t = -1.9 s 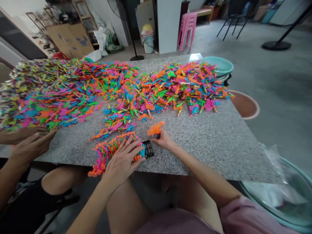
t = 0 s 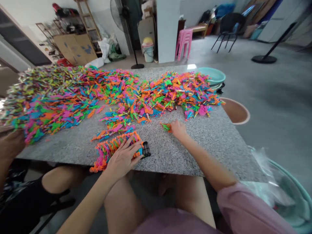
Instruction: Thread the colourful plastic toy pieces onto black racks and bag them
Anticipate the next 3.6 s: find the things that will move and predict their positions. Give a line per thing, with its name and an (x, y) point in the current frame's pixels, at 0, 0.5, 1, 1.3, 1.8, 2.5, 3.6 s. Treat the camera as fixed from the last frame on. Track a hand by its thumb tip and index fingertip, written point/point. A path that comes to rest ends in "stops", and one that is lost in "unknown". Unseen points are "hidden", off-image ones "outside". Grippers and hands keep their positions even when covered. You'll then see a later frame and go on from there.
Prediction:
green and orange toy pieces: (167, 127) (156, 145) (150, 145) (145, 149) hidden hidden hidden
right hand: (174, 127)/(171, 127) (147, 155)/(150, 150) (146, 155)/(149, 155) (146, 155)/(145, 154) (174, 113)/(172, 110) (107, 104)/(108, 96) (162, 143)/(164, 139)

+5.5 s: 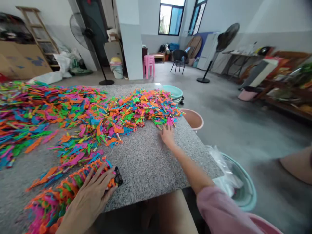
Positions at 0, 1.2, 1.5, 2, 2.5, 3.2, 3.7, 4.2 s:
black rack filled with colourful toys: (73, 195) (79, 195) (72, 203) (72, 203) (76, 198) (128, 168) (137, 168) (137, 168)
green and pink toy pieces: hidden hidden hidden (155, 136) (129, 163) hidden hidden hidden
left hand: (114, 189)/(116, 174) (115, 186)/(116, 168) (112, 185)/(115, 172) (113, 191)/(117, 175) (113, 193)/(118, 179) (142, 198)/(156, 191) unknown
right hand: (157, 135)/(157, 129) (118, 187)/(117, 182) (137, 153)/(138, 149) (154, 147)/(154, 147) (122, 174)/(120, 171) (153, 181)/(151, 177) unknown

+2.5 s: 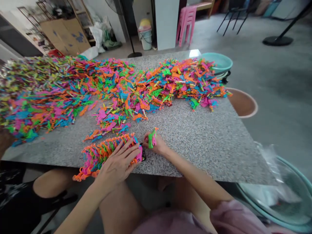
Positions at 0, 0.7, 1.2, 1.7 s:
black rack filled with colourful toys: (111, 155) (152, 143) (161, 145) (161, 145)
left hand: (138, 161)/(143, 150) (165, 175)/(179, 173) unknown
right hand: (146, 146)/(145, 143) (175, 161)/(173, 156) unknown

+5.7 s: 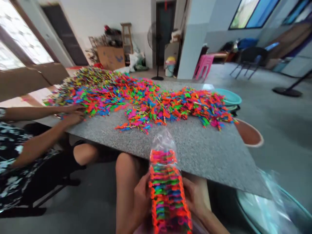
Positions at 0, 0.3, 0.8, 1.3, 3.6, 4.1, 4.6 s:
black rack filled with colourful toys: (167, 194) (168, 191) (167, 192) (156, 195) hidden hidden hidden
clear plastic bag: (163, 146) (163, 154) (164, 164) (156, 177) hidden hidden hidden
left hand: (154, 185)/(154, 177) (149, 180)/(151, 180) (148, 203)/(150, 206) (138, 229)/(144, 227) unknown
right hand: (179, 192)/(179, 192) (182, 177)/(180, 181) (188, 197)/(182, 194) (185, 227)/(182, 229) unknown

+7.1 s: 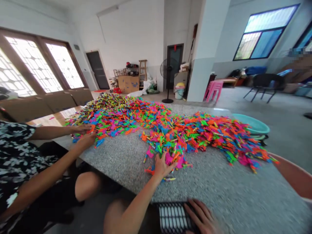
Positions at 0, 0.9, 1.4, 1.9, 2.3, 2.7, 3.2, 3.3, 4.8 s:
black rack with yellow label: (175, 218) (166, 198) (166, 198) (185, 200) (209, 212) (211, 211) (210, 212) (210, 210) (210, 212)
blue and pink toy pieces: hidden hidden (231, 198) (226, 191) (237, 193) (205, 192) (197, 208) (188, 203) (186, 195)
left hand: (175, 165)/(165, 153) (163, 149)/(157, 143) (199, 166)/(186, 156) (182, 216)/(188, 204) outside/(215, 217) outside/(215, 226) outside outside/(215, 233) (187, 213)/(184, 211)
right hand: (190, 229)/(185, 207) (191, 182)/(187, 173) (199, 203)/(194, 190) (247, 209)/(236, 197) (235, 208)/(232, 205) (192, 198)/(194, 199) (187, 214)/(189, 215) (184, 214)/(186, 208) (186, 191)/(182, 184)

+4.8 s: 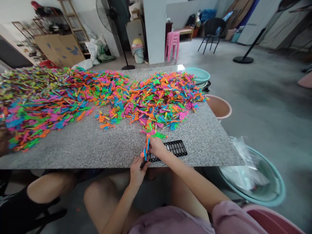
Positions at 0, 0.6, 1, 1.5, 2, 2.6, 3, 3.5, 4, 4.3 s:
green plastic toy piece: (159, 135) (159, 135) (156, 136) (174, 133) (176, 135) (157, 152) (151, 155) (148, 156) stops
green and pink toy piece: hidden hidden hidden hidden hidden hidden hidden (149, 133) (149, 133) (158, 141)
left hand: (149, 161)/(148, 160) (150, 159)/(150, 159) (147, 162)/(147, 161) (148, 160)/(148, 159) (149, 161)/(148, 161) (150, 164)/(147, 162) (150, 164)/(148, 162) (146, 165)/(145, 155) (149, 159)/(149, 151) (147, 160)/(148, 152)
right hand: (148, 146)/(145, 143) (148, 149)/(143, 143) (158, 147)/(155, 142) (181, 125)/(179, 126) (176, 139)/(179, 136) (151, 160)/(154, 160) (150, 162)/(149, 159) (154, 161)/(149, 158) (156, 145)/(154, 142) (153, 147)/(153, 145)

